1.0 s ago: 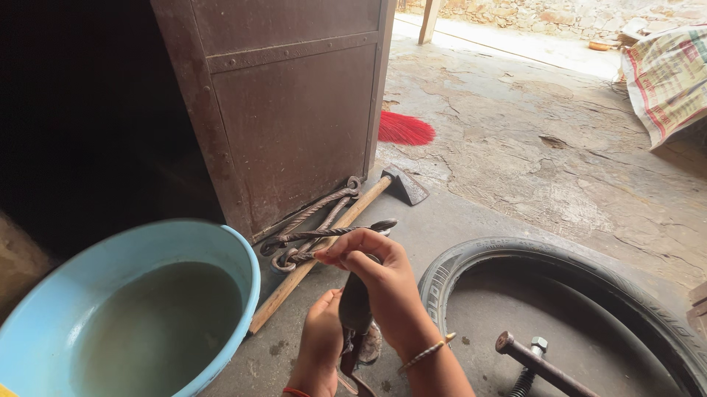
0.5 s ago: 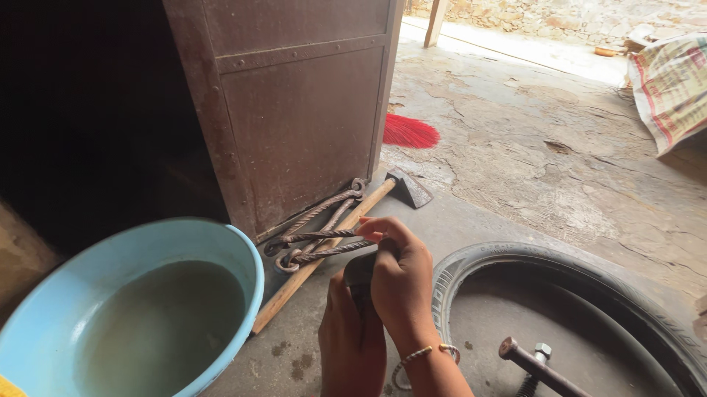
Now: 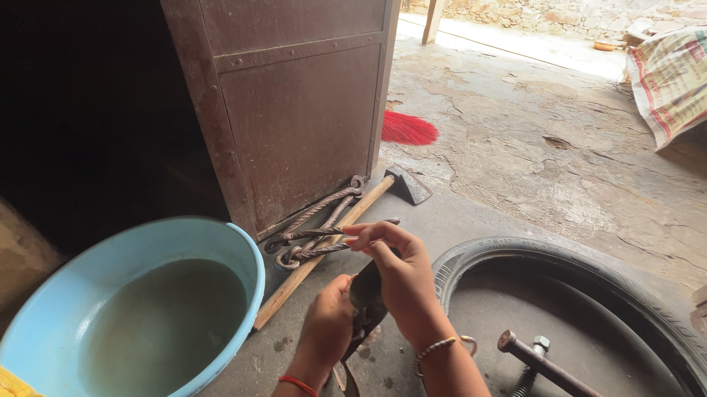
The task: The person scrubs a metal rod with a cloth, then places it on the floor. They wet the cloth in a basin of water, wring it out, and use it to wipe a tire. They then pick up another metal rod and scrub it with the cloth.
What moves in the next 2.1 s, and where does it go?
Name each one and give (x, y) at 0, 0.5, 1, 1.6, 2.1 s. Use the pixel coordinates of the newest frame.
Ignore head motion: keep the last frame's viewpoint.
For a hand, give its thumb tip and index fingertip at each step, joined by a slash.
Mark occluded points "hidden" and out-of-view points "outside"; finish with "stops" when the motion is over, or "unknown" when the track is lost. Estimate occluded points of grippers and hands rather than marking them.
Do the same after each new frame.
dark flat metal rod: (366, 296) (369, 317) (355, 325) (391, 305) (371, 320)
small grey scrubbing cloth: (367, 324) (355, 234) (345, 261) (393, 251) (359, 256)
left hand: (351, 279)/(366, 286) (343, 242)/(339, 226) (352, 254)/(350, 258) (389, 268)/(390, 247) (353, 255)/(360, 249)
right hand: (370, 240)/(359, 248) (371, 241)/(357, 225) (365, 247)/(346, 242) (405, 233)/(387, 230) (380, 245)/(361, 241)

